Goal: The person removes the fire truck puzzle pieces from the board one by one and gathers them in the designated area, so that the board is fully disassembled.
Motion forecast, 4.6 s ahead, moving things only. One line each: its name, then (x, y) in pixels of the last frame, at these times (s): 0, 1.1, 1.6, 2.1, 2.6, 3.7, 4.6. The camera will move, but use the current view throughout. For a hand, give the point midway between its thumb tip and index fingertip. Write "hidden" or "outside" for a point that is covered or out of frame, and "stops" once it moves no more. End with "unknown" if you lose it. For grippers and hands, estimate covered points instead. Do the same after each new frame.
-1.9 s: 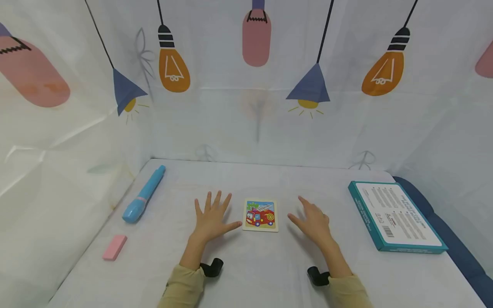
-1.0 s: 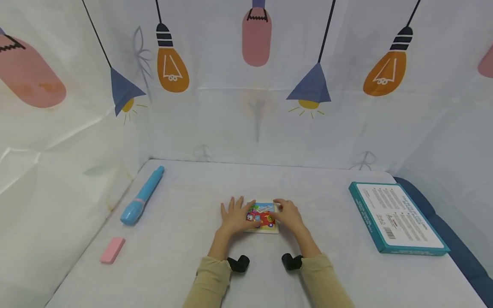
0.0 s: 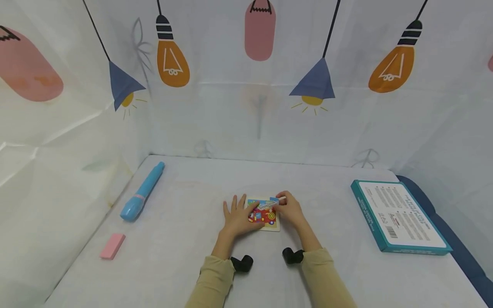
blue sky puzzle piece with ladder tip: (275, 202) (312, 203) (326, 204) (335, 206) (339, 209) stops
right hand: (276, 204) (318, 204) (333, 206) (342, 209) (348, 211) (318, 200) (284, 199)

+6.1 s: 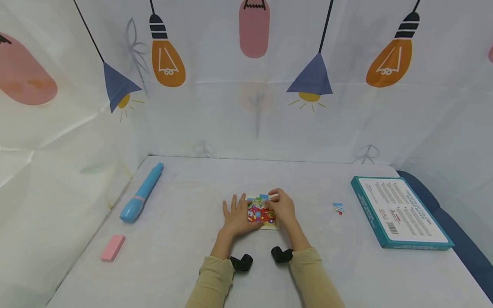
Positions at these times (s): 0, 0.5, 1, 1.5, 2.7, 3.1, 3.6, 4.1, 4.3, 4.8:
blue sky puzzle piece with green tab: (263, 199) (280, 197) (297, 199) (311, 202) (327, 206) stops
right hand: (269, 200) (287, 198) (304, 200) (319, 203) (338, 210) (324, 199) (302, 197) (283, 198) (277, 199) (263, 205)

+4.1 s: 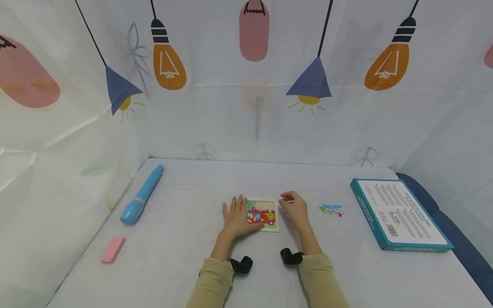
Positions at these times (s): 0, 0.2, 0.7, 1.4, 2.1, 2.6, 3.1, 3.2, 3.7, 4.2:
green tree puzzle piece: (251, 204) (251, 204) (251, 204) (251, 204) (265, 199) (287, 198) (299, 201) (301, 201) (309, 204) (313, 207)
right hand: (282, 200) (277, 201) (263, 207) (254, 208) (269, 198) (292, 198) (304, 201) (307, 201) (317, 205) (322, 210)

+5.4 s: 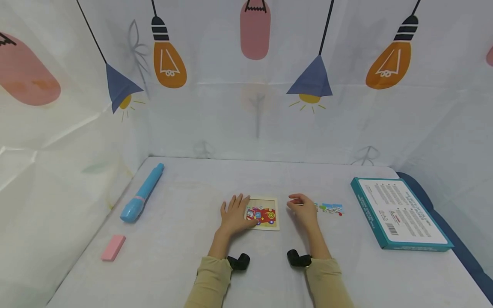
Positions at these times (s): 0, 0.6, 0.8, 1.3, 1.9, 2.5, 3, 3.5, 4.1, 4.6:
red puzzle piece with yellow hose reel: (271, 214) (271, 214) (271, 214) (271, 214) (271, 211) (297, 206) (319, 211) (333, 215) (339, 218) (340, 217)
right hand: (291, 202) (276, 212) (274, 216) (273, 218) (277, 212) (303, 206) (326, 212) (342, 217) (348, 220) (350, 219)

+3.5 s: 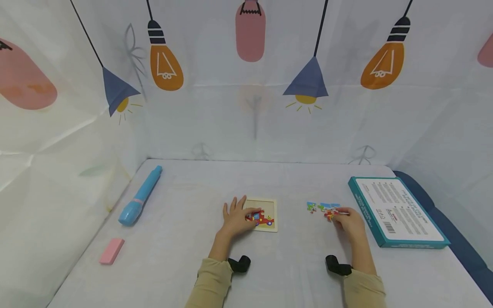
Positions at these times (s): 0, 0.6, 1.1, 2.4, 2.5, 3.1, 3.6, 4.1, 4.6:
right hand: (340, 216) (346, 219) (348, 218) (306, 202) (304, 201) (284, 202) (269, 207) (259, 214) (260, 211)

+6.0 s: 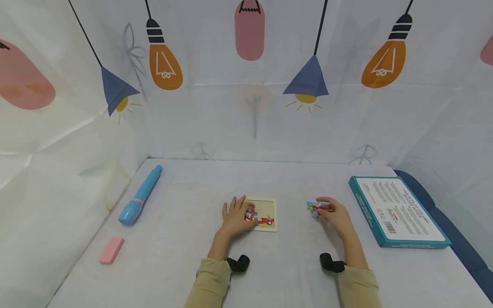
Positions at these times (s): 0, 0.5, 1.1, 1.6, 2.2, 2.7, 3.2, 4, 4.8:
red puzzle piece with blue window: (318, 210) (326, 217) stops
red and white truck cab puzzle piece: (250, 214) (250, 214) (250, 214) (250, 214) (250, 214) (250, 214) (250, 213) (255, 206) (274, 204)
right hand: (321, 207) (332, 215) (334, 218) (317, 206) (283, 204) (263, 206) (251, 213) (256, 208) (278, 205)

